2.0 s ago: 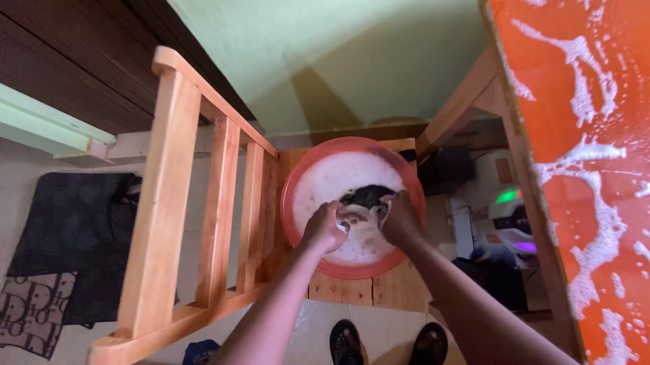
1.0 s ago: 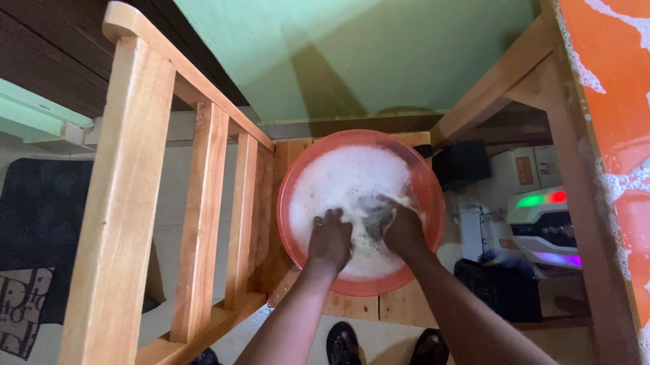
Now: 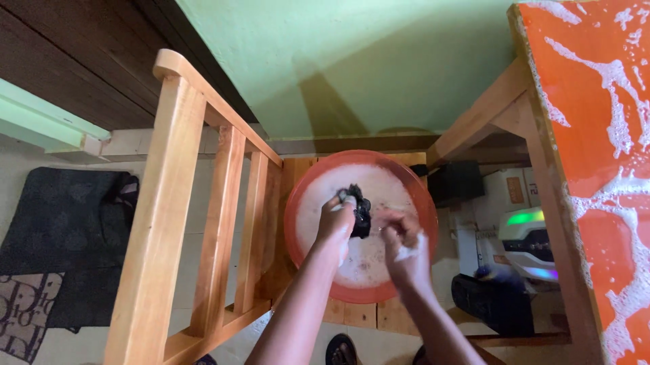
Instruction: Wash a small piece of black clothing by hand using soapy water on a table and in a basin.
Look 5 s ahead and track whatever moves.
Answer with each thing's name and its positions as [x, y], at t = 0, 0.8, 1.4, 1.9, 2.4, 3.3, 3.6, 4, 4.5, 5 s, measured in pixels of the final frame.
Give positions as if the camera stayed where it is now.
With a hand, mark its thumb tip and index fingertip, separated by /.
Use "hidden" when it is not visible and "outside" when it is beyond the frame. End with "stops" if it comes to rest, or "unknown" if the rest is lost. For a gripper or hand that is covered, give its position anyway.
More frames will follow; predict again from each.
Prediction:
small black cloth: [359, 211] [372, 219] [380, 232] [388, 220] [386, 213] [371, 238] [365, 225] [376, 223] [452, 205] outside
left hand: [352, 199]/[357, 198] [349, 207]/[370, 210] [365, 222]/[366, 234] [377, 236]/[379, 225] [351, 224]/[379, 190] [355, 259]/[369, 258] [325, 230]/[350, 208] [349, 207]/[372, 199] [401, 222]/[423, 178] outside
right hand: [386, 231]/[382, 216] [372, 223]/[369, 208] [377, 260]/[358, 209] [387, 205]/[394, 221] [397, 185]/[384, 213] [374, 216]/[395, 239] [384, 207]/[376, 237] [399, 196]/[383, 243] [477, 201]/[469, 220] outside

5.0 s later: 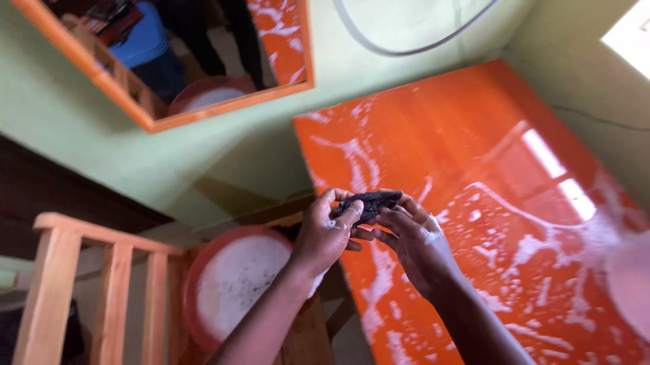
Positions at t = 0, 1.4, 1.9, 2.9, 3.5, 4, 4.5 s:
small black cloth: [369, 205] outside outside outside outside outside outside
left hand: [358, 201]/[357, 204] outside outside outside outside outside outside
right hand: [388, 210]/[380, 199] outside outside outside outside outside outside

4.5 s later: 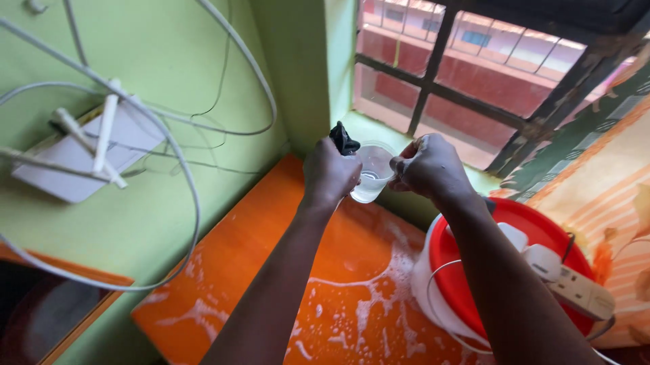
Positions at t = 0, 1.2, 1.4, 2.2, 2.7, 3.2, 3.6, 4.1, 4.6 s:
small black cloth: [343, 140] [219, 350] outside outside outside outside outside outside outside
clear plastic cup: [370, 172] outside outside outside outside outside outside outside outside
left hand: [355, 155]/[355, 161] outside/[225, 358] outside [171, 364]/[191, 359] outside outside outside/[166, 355] outside outside
right hand: [392, 161]/[399, 166] [261, 349]/[267, 354] outside outside outside/[205, 358] outside/[211, 343] outside outside outside

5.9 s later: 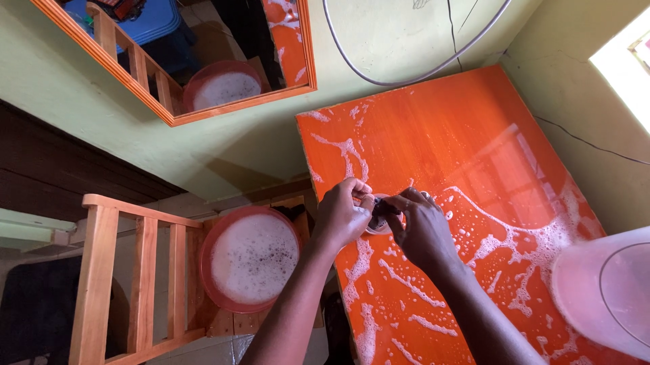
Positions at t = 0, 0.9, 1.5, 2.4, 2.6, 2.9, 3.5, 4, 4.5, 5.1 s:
small black cloth: [381, 212] [381, 214] [382, 213] [380, 214] [382, 215] [387, 201] [395, 181] [361, 184] [234, 208] [176, 221]
left hand: [371, 199]/[364, 192] [371, 197]/[364, 192] [372, 199]/[365, 196] [371, 202]/[365, 201] [369, 203]/[364, 200] [370, 211]/[363, 181] [372, 180]/[386, 177] [360, 161]/[371, 169] [243, 180]/[257, 185] [181, 225]/[183, 225]
right hand: [389, 217]/[386, 202] [387, 226]/[389, 216] [381, 228]/[390, 208] [385, 219]/[388, 215] [385, 213]/[394, 209] [397, 197]/[397, 198] [418, 175]/[410, 172] [367, 194]/[370, 185] [226, 220]/[225, 177] [133, 214]/[164, 218]

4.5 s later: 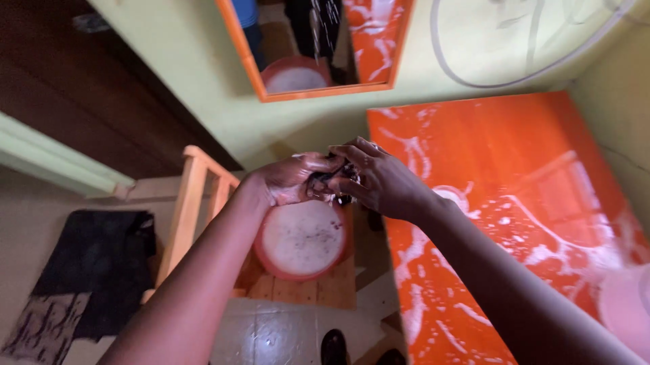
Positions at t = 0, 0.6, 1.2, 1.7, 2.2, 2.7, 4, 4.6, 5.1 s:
small black cloth: [331, 180] [272, 184] [294, 194] [281, 195] [328, 191] [377, 184] [485, 179] [477, 203] [506, 193]
left hand: [339, 158]/[348, 166] [270, 190]/[270, 190] [285, 193]/[290, 185] [260, 194]/[273, 183] [329, 205]/[320, 193] [345, 179]/[357, 177] [457, 157]/[456, 172] [480, 173]/[474, 181] [442, 153]/[448, 177]
right hand: [333, 186]/[334, 151] [250, 168]/[266, 179] [297, 179]/[307, 201] [286, 176]/[289, 208] [342, 191]/[339, 197] [405, 191]/[401, 191] [538, 178]/[548, 176] [502, 195]/[474, 199] [563, 192]/[541, 187]

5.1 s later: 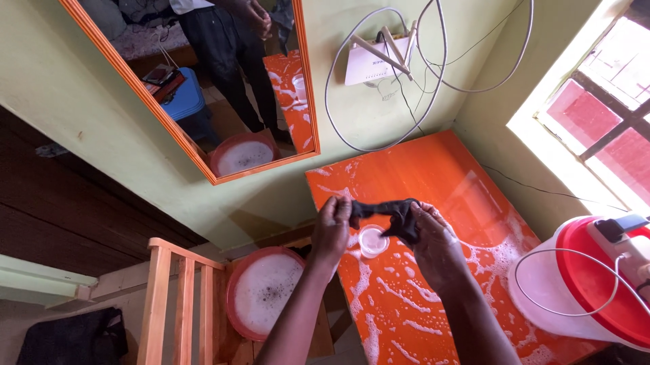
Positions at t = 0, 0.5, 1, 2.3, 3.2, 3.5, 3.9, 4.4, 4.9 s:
small black cloth: [390, 215] [401, 228] [387, 215] [434, 208] [466, 177] [453, 175] [447, 189] [441, 178] [456, 183]
left hand: [344, 197]/[353, 212] [380, 212]/[385, 200] [364, 188]/[383, 182] [425, 193]/[422, 195] [467, 185]/[452, 169] [467, 176]/[455, 177] [428, 189]/[430, 190] [427, 183]/[433, 181] [366, 172]/[372, 165]
right hand: [420, 207]/[409, 206] [410, 209]/[411, 198] [394, 223]/[401, 217] [457, 199]/[443, 195] [467, 167]/[471, 165] [462, 164]/[458, 165] [458, 190]/[462, 184] [456, 202]/[455, 189] [425, 182]/[429, 166]

